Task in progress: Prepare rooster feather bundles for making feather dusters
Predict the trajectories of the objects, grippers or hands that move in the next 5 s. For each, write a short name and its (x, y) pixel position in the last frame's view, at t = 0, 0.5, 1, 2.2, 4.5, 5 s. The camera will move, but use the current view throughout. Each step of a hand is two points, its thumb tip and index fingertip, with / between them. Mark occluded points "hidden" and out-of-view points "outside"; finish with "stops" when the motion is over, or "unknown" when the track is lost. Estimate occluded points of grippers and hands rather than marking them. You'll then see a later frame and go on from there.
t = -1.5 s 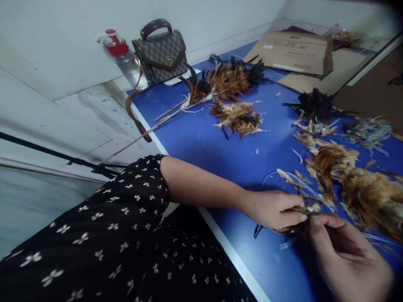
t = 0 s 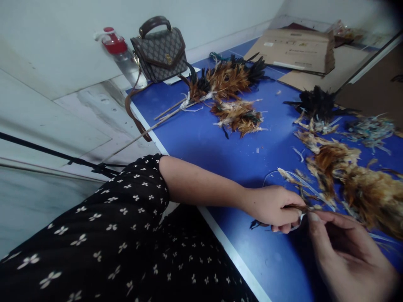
brown rooster feather bundle: (301, 211) (301, 218) (301, 214) (309, 213) (299, 174) (316, 213)
left hand: (299, 223)/(299, 222) (304, 228)/(300, 225) (302, 223)/(298, 221) (312, 221)/(308, 225) (300, 175)/(301, 182) (311, 229)/(306, 225)
right hand: (309, 216)/(317, 214) (309, 217)/(311, 217) (307, 217)/(316, 212) (310, 224)/(324, 205) unknown

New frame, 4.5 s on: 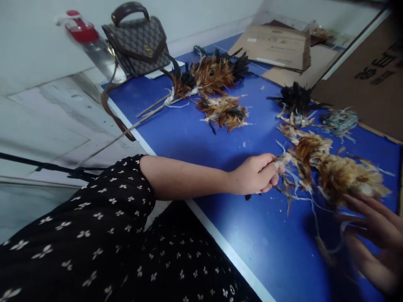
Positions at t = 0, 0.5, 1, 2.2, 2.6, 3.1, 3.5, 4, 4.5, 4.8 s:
brown rooster feather bundle: (280, 164) (295, 198) (294, 196) (290, 193) (290, 195) (290, 194) (289, 190) (290, 196) (289, 191) (289, 189)
left hand: (281, 165)/(282, 171) (291, 212)/(287, 209) (296, 205)/(283, 204) (293, 204)/(290, 196) (293, 212)/(286, 201) (292, 204)/(289, 198) (292, 197)/(289, 193) (290, 213)/(283, 207) (297, 203)/(285, 199) (298, 207)/(288, 200)

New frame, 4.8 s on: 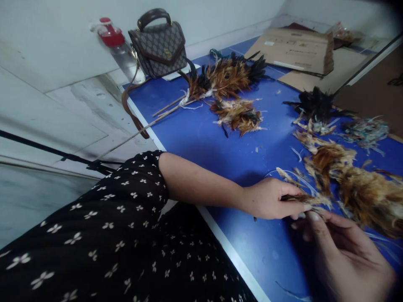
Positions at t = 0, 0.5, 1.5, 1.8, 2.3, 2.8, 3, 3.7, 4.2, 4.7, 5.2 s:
brown rooster feather bundle: (305, 201) (306, 203) (305, 200) (303, 189) (284, 145) (307, 207) (305, 214) (307, 216) (304, 216) stops
dark-tipped feather bunch: hidden hidden hidden (292, 215) (267, 221) (266, 233) stops
left hand: (316, 223)/(305, 214) (308, 213)/(296, 213) (307, 213)/(293, 206) (304, 204)/(292, 198) (296, 155)/(289, 156) (321, 236)/(305, 220) (319, 246)/(304, 230) (334, 240)/(304, 231) (323, 240)/(302, 231) (321, 238)/(302, 229) (323, 235)/(299, 227)

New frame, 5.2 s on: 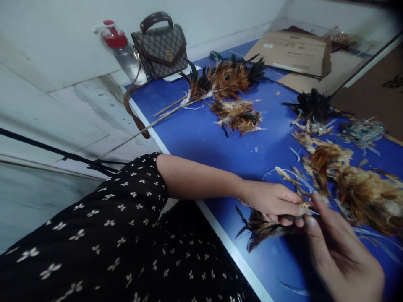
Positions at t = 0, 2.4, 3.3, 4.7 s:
brown rooster feather bundle: (301, 211) (297, 184) (302, 209) (298, 221)
left hand: (320, 230)/(297, 224) (310, 179)/(301, 189) (309, 218)/(302, 221) (309, 241)/(293, 230)
right hand: (303, 223)/(314, 201) (308, 218)/(312, 215) (309, 218)/(317, 206) (302, 227)/(306, 211)

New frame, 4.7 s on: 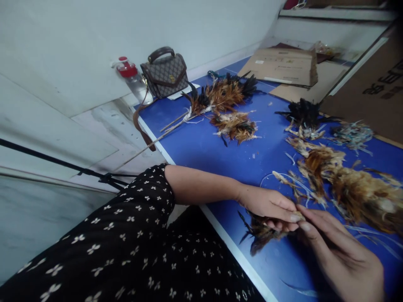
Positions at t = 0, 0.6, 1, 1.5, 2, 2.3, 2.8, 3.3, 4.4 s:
brown rooster feather bundle: (294, 220) (292, 219) (296, 208) (290, 186) (280, 168) (285, 183) (288, 192) (290, 200) (290, 197)
left hand: (305, 238)/(291, 230) (306, 238)/(297, 230) (316, 219)/(299, 218) (298, 183)/(295, 190) (287, 161)/(286, 170) (295, 176)/(293, 183) (305, 184)/(297, 192) (309, 203)/(294, 205) (302, 197)/(296, 202)
right hand: (299, 226)/(300, 210) (301, 218)/(299, 218) (311, 219)/(316, 202) (312, 214)/(319, 198) (301, 185)/(304, 187) (284, 198)/(289, 195) (305, 203)/(315, 191) (295, 206)/(301, 201) (296, 208)/(303, 188)

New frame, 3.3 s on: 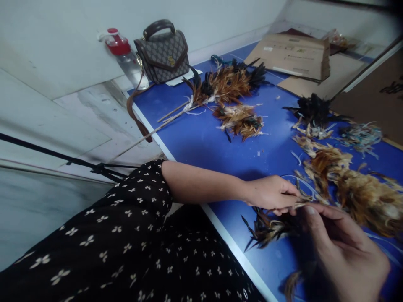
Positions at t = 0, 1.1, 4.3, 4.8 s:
brown rooster feather bundle: (297, 204) (297, 200) (296, 179) (297, 201)
left hand: (318, 209)/(301, 209) (310, 201)/(303, 206) (303, 179)/(299, 185) (306, 209)/(297, 209)
right hand: (303, 212)/(309, 206) (303, 212)/(314, 193) (330, 208)/(350, 201) unknown

